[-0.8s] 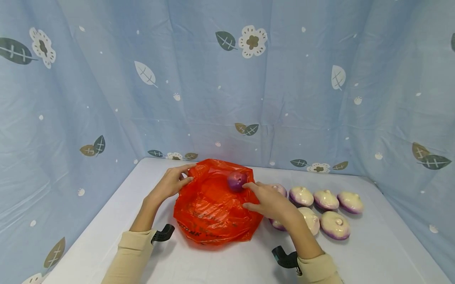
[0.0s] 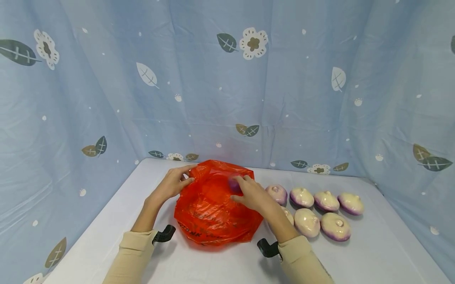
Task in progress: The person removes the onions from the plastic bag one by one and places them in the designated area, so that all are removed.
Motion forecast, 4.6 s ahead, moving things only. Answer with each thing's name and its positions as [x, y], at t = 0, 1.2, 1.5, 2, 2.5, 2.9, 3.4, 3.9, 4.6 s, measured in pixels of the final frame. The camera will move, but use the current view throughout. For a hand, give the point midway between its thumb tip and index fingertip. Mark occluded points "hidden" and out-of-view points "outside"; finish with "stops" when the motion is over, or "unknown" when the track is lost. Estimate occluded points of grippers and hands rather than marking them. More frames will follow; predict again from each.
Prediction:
purple onion: [236, 184] [238, 180] [235, 183] [233, 187] [232, 188] [228, 189] [225, 189] [230, 188] [243, 189]
right hand: [230, 190] [233, 183] [231, 186] [230, 189] [229, 189] [225, 192] [221, 191] [226, 191] [241, 191]

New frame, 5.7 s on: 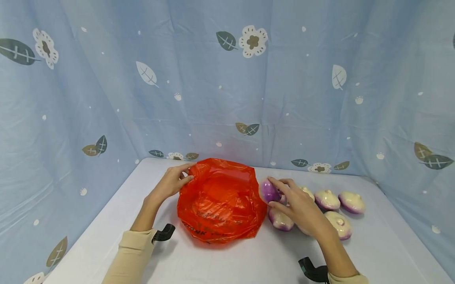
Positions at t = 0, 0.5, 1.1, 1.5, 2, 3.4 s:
purple onion: [270, 192] [286, 193] [322, 196] [341, 200] [352, 205] [363, 227]
right hand: [268, 193] [286, 195] [322, 198] [340, 201] [352, 207] [365, 226]

